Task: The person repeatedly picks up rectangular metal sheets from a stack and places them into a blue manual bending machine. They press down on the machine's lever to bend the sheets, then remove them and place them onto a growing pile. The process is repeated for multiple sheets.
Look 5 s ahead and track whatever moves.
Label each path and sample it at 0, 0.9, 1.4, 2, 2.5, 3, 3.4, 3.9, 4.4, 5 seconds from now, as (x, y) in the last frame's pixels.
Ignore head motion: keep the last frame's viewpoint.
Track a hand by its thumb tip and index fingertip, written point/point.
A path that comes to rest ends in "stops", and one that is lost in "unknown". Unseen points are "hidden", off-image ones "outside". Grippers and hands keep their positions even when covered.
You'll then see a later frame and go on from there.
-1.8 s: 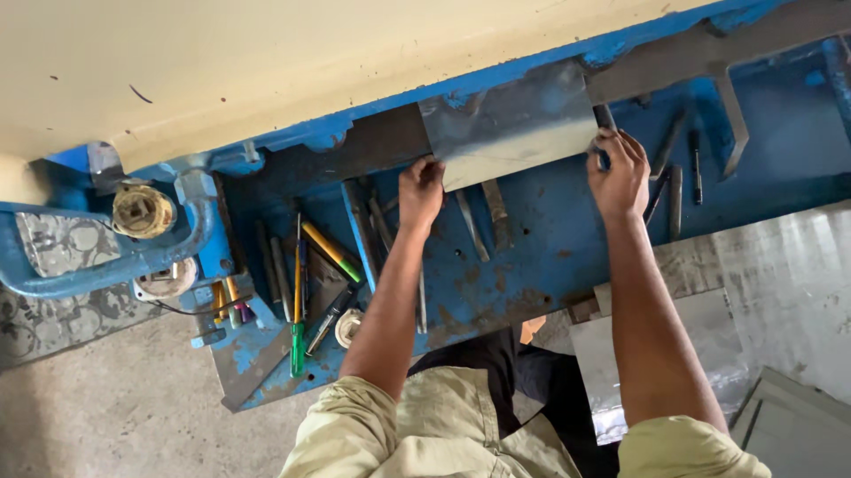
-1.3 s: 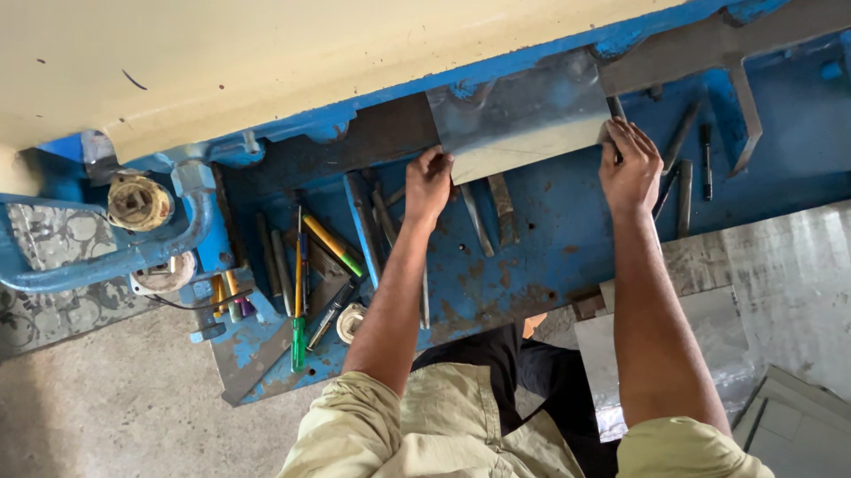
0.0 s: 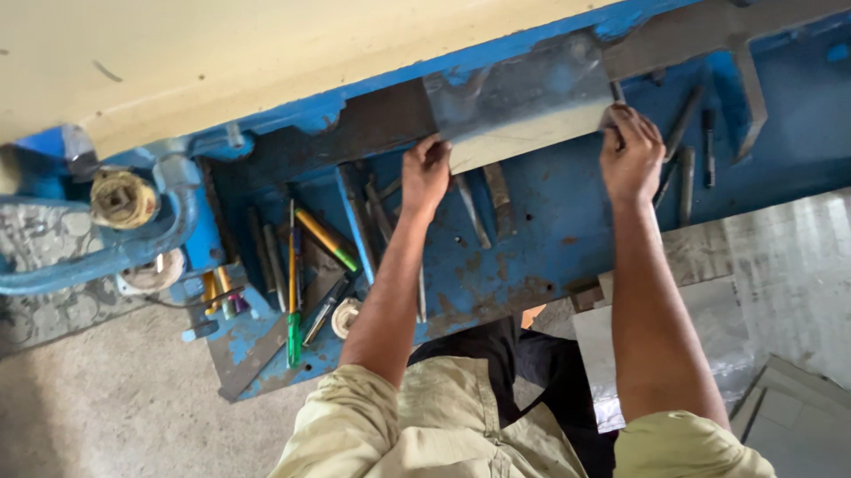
rectangular metal sheet: (520, 104) (503, 107) (505, 104) (505, 103) (504, 102) (504, 105) (506, 234) (620, 402) (769, 461) (769, 461)
rectangular metal sheet: (662, 351) (662, 351) (662, 351) (662, 351) (662, 351) (662, 351) (662, 351) (649, 359) (636, 366) (618, 352)
left hand: (447, 143)/(451, 135) (439, 146)/(442, 142) (437, 144)/(442, 139) (437, 144)/(440, 141) (437, 144)/(442, 145) (443, 157)/(447, 153) (434, 292)/(442, 275) (549, 388)/(551, 365) (588, 337)/(578, 312) (564, 357)/(546, 361)
right hand: (612, 129)/(612, 108) (605, 128)/(606, 107) (604, 129)/(603, 107) (605, 128)/(603, 104) (604, 128)/(604, 104) (609, 135)/(614, 113) (650, 326)/(637, 295) outside outside outside

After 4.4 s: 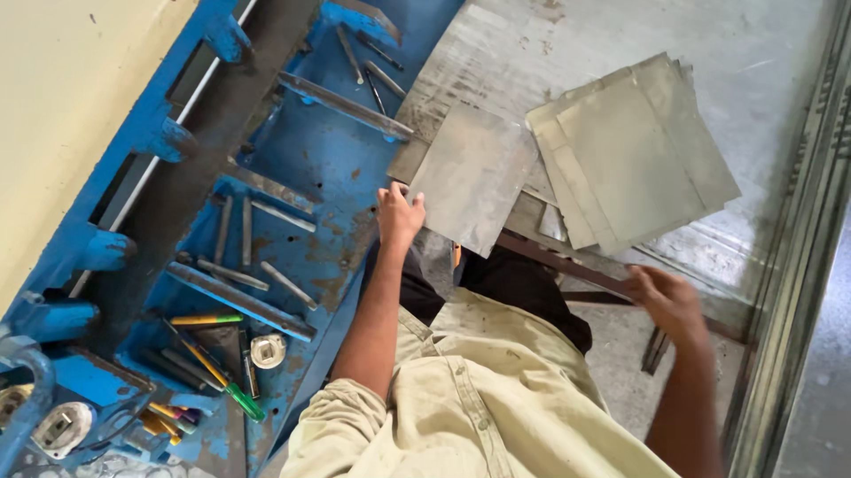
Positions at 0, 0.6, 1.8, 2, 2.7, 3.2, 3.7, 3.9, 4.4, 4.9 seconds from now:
rectangular metal sheet: (472, 178) (428, 178) (319, 185) (306, 194) (263, 147) (257, 141) stops
left hand: (421, 192)/(404, 187) (397, 210)/(403, 226) (265, 215)/(266, 219) (264, 232)/(267, 234) (254, 206)/(261, 199) (242, 197)/(247, 196) stops
right hand: (636, 268)/(629, 265) (515, 262)/(508, 258) (380, 243)/(358, 214) (377, 225)/(341, 204) (317, 120)/(300, 103) (308, 112)/(286, 91) stops

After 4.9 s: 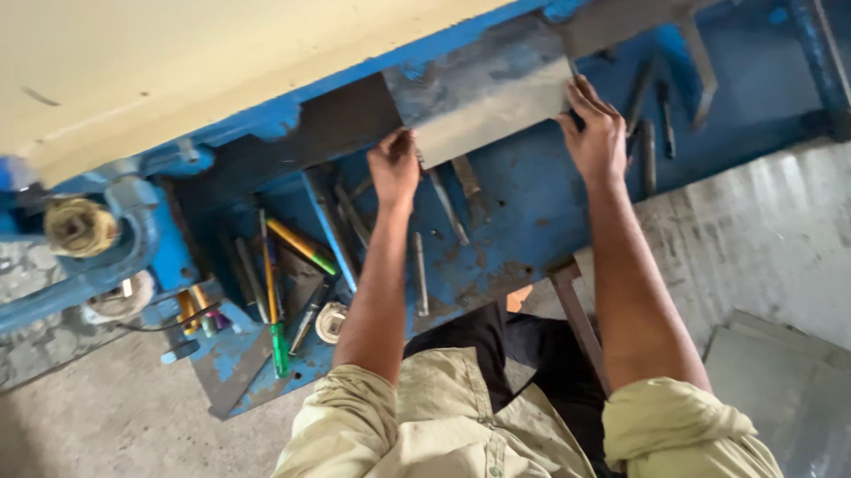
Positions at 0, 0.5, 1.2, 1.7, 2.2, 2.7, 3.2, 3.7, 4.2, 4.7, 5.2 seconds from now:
rectangular metal sheet: (481, 92) (493, 92) (484, 94) (477, 96) (497, 229) (660, 470) outside stops
stack of metal sheets: (782, 390) (782, 390) (782, 390) (782, 390) (782, 390) (782, 390) (782, 390) (725, 420) (716, 425) (707, 429) (699, 434)
left hand: (412, 132)/(414, 130) (421, 127)/(423, 134) (414, 130)/(417, 138) (415, 149)/(420, 153) (441, 236)/(432, 250) (641, 411)/(629, 391) (709, 435)/(708, 394) (676, 464)/(706, 424) (236, 269)/(169, 230) outside (477, 271)/(466, 230)
right hand: (559, 117)/(571, 80) (568, 119)/(583, 79) (561, 120)/(575, 79) (561, 137)/(572, 106) (572, 266)/(619, 222) outside outside outside (626, 360)/(672, 403) (608, 370)/(663, 401) outside

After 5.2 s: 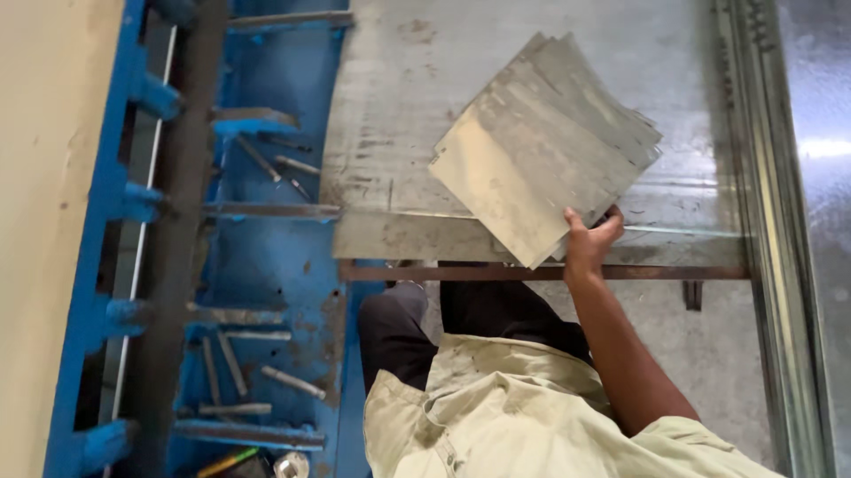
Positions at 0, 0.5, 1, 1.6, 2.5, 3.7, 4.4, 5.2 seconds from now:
stack of metal sheets: (545, 151) (546, 169) (541, 174) (555, 161) (549, 161) (527, 177) (514, 203) (512, 196)
left hand: (276, 305)/(236, 304) (434, 194)/(401, 166) (537, 197)/(515, 174) (535, 195)/(516, 173) (514, 207)/(493, 193) (459, 127)/(446, 105) (434, 132)/(430, 111) (433, 131)/(434, 113)
right hand: (567, 210)/(609, 202) (587, 214)/(633, 203) (594, 56)/(599, 87) (586, 54)/(609, 81) (483, 170)/(532, 116) (484, 202)/(499, 113) (564, 116)/(609, 98) (527, 129)/(516, 107)

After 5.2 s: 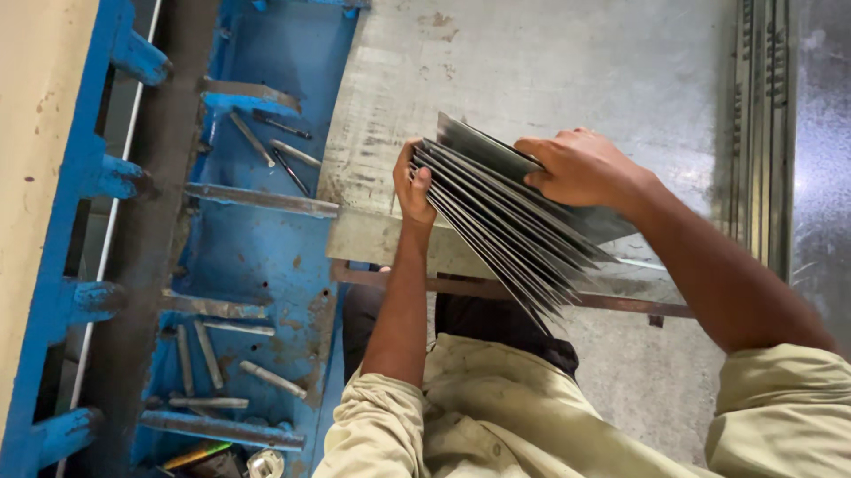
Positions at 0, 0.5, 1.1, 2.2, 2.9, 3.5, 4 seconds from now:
stack of metal sheets: (505, 219) (512, 220) (512, 230) (499, 242) (503, 220) (502, 227) (496, 219)
left hand: (423, 169)/(426, 141) (422, 173)/(424, 140) (423, 177)/(412, 139) (411, 187)/(427, 152) (416, 219)/(422, 143) (411, 208)/(425, 142) (420, 179)/(419, 158)
right hand: (528, 177)/(518, 147) (623, 159)/(586, 157) (633, 279)/(608, 211) (524, 317)/(599, 271) (526, 265)/(573, 237) (526, 303)/(536, 281) (520, 283)/(535, 272)

